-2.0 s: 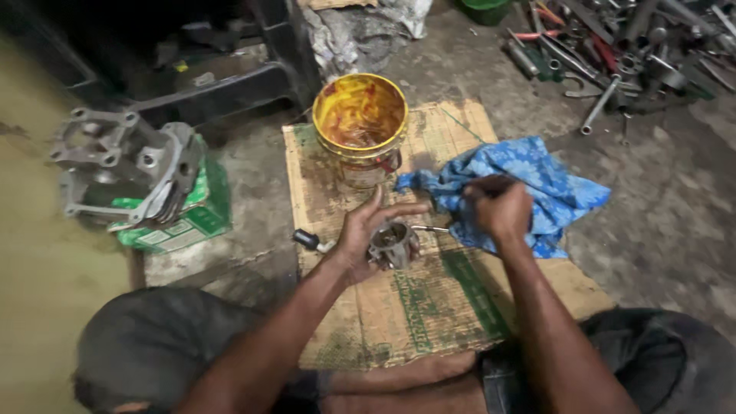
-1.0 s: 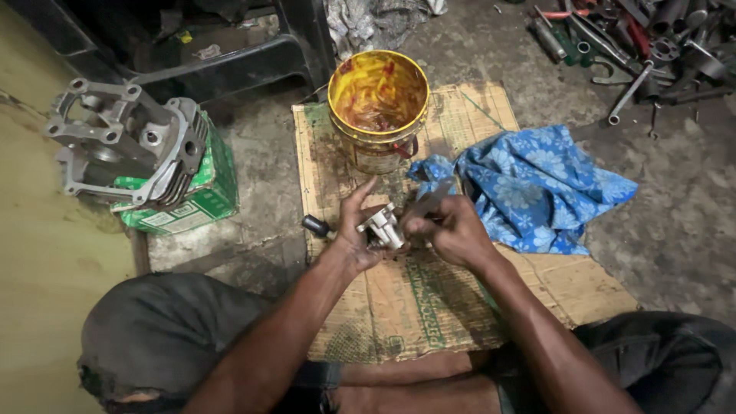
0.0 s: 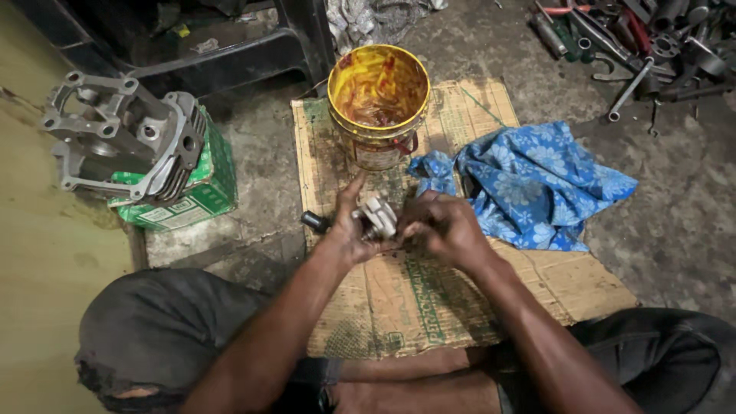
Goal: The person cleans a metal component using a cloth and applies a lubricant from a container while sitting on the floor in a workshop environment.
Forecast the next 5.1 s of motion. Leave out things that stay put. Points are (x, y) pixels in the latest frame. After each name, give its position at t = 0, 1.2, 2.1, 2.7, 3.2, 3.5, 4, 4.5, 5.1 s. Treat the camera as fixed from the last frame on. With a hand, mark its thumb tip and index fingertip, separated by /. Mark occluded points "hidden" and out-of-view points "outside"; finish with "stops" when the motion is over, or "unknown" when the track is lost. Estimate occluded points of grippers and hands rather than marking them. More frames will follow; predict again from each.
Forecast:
flat steel blade with a hole: (419, 212) (410, 192) (428, 186) (425, 188) (428, 193) (423, 198) (423, 203) (427, 195) (421, 199)
left hand: (357, 170)/(391, 200) (390, 187)/(405, 192) (380, 184)/(387, 184) (379, 189)/(386, 183) (383, 192)/(383, 186) (381, 190)/(382, 180) (377, 189)/(381, 180) (380, 189)/(392, 193) (385, 192)/(394, 199)
right hand: (415, 226)/(404, 226) (402, 220)/(399, 217) (406, 212)/(403, 209) (400, 207)/(401, 212) (403, 207)/(404, 203) (399, 212)/(399, 206) (398, 218)/(396, 214) (404, 211)/(402, 209) (402, 217)/(402, 220)

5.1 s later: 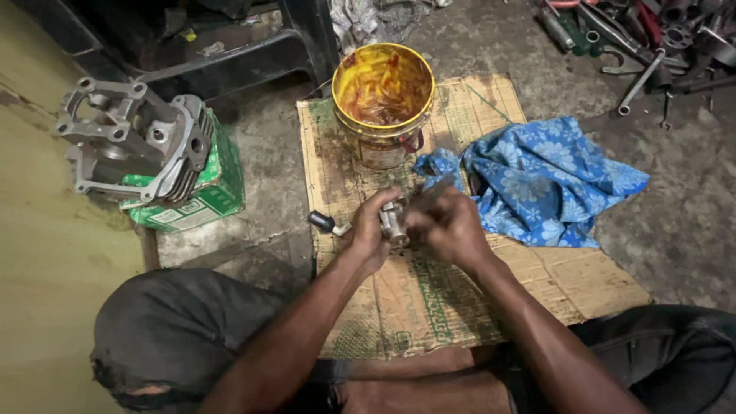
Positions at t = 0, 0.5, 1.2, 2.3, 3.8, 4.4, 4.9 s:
left hand: (392, 190)/(402, 197) (383, 183)/(399, 199) (389, 190)/(413, 207) (396, 205)/(412, 198) (401, 200)/(419, 204) (402, 203)/(420, 205) (399, 195)/(420, 212)
right hand: (409, 215)/(409, 218) (413, 221)/(415, 217) (407, 206)/(405, 207) (414, 208)/(413, 203) stops

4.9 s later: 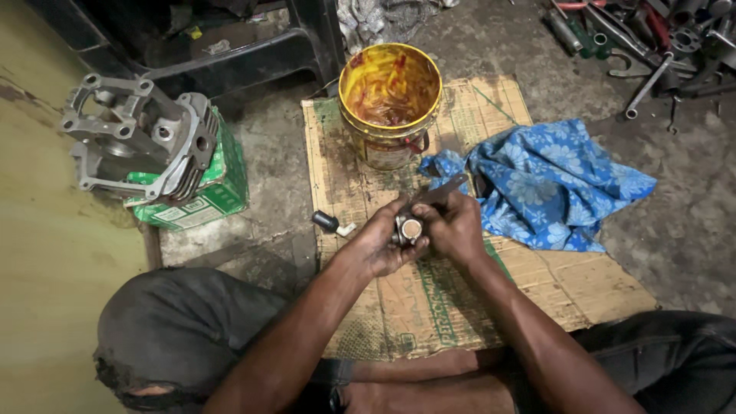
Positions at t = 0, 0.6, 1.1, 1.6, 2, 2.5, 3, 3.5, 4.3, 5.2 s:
small silver metal engine component: (409, 229) (409, 230) (408, 229) (408, 230) (403, 225) (401, 225) (398, 227) (392, 215) (400, 228) (398, 230)
flat steel blade with a hole: (436, 194) (435, 195) (433, 196) (442, 188) (441, 188) (434, 186) (424, 189) (464, 170) (441, 184) (436, 186)
left hand: (403, 195)/(425, 212) (403, 196)/(425, 216) (400, 200)/(422, 213) (405, 199)/(421, 212) (403, 190)/(417, 212) (396, 192)/(414, 206) (392, 197)/(415, 210) (384, 180)/(407, 195) (390, 190)/(406, 192) (390, 186)/(402, 199)
right hand: (418, 207)/(419, 204) (421, 210)/(420, 204) (416, 210)/(417, 204) (432, 207)/(433, 203) (422, 207)/(424, 202) (419, 205)/(421, 200) (413, 208)/(412, 198) (437, 193)/(435, 191) (413, 201)/(413, 210) (413, 204)/(409, 207)

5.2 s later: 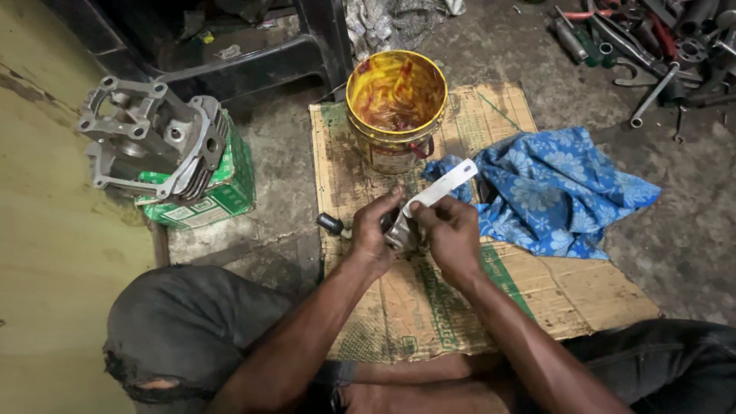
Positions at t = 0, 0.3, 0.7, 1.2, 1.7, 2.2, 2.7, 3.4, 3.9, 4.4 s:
flat steel blade with a hole: (440, 187) (437, 189) (430, 186) (428, 191) (420, 202) (423, 201) (424, 201) (422, 212) (420, 222) (421, 213)
left hand: (395, 187)/(406, 201) (394, 189)/(405, 196) (383, 183)/(401, 198) (370, 185)/(400, 198) (371, 191)/(395, 206) (396, 193)/(392, 198) (395, 199)/(400, 206) (397, 203)/(399, 208) (391, 205)/(393, 209) (390, 201)/(393, 210)
right hand: (417, 206)/(413, 208) (414, 215)/(413, 217) (410, 213)/(408, 212) (407, 214)/(412, 221) (408, 221)/(411, 225) (409, 219)/(411, 225) (411, 219)/(413, 220) (407, 230)/(410, 232) (401, 237)/(397, 233) (407, 228)/(411, 224)

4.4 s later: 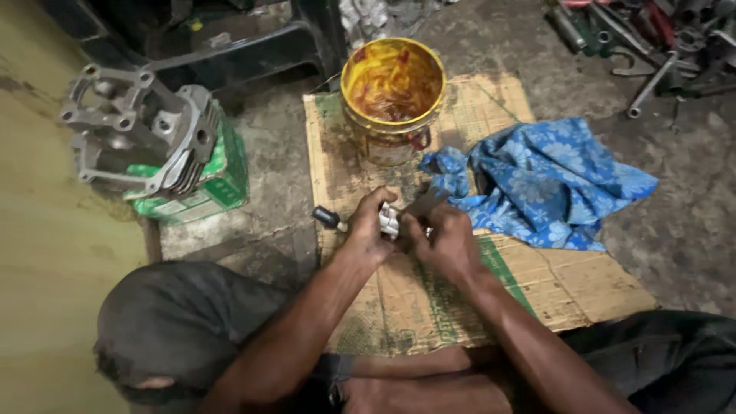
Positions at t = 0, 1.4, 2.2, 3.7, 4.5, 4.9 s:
flat steel blade with a hole: (422, 206) (452, 189) (465, 186) (446, 197) (449, 193) (469, 196)
left hand: (390, 194)/(393, 203) (397, 187)/(403, 184) (396, 191)/(404, 183) (403, 201)/(415, 205) (396, 202)/(411, 205) (397, 202)/(410, 198)
right hand: (407, 222)/(411, 217) (418, 205)/(417, 208) (430, 200)/(427, 200) (420, 224)/(422, 221) (428, 212)/(428, 215) (432, 216)/(435, 208)

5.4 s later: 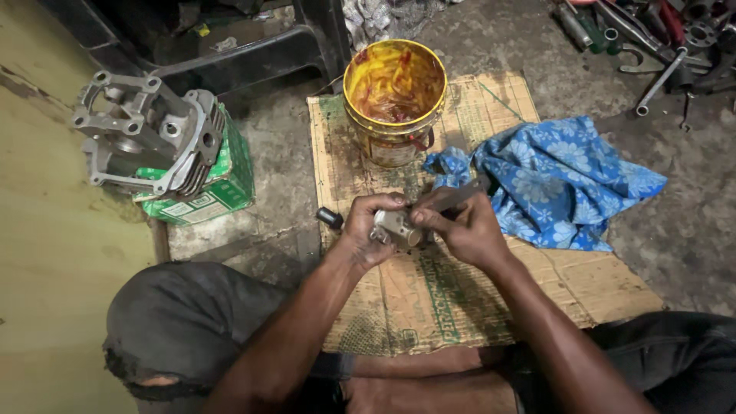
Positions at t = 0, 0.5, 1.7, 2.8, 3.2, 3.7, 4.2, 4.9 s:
small silver metal engine component: (397, 228) (396, 236) (392, 231) (400, 232) (403, 228) (399, 233) (394, 228) (385, 242)
flat steel blade with a hole: (450, 200) (440, 203) (441, 203) (437, 183) (455, 181) (429, 193) (442, 201) (436, 240)
left hand: (395, 199)/(406, 200) (401, 208)/(414, 216) (401, 198)/(410, 203) (395, 210)/(402, 201) (393, 211)/(399, 197) (398, 214)/(404, 201) (379, 208)/(403, 194) (378, 213)/(422, 217)
right hand: (416, 214)/(416, 215) (411, 227)/(416, 223) (410, 228)/(412, 223) (416, 206)/(419, 217) (429, 200)/(427, 205) (416, 213)/(425, 215) (420, 215)/(415, 211) (429, 235)/(407, 224)

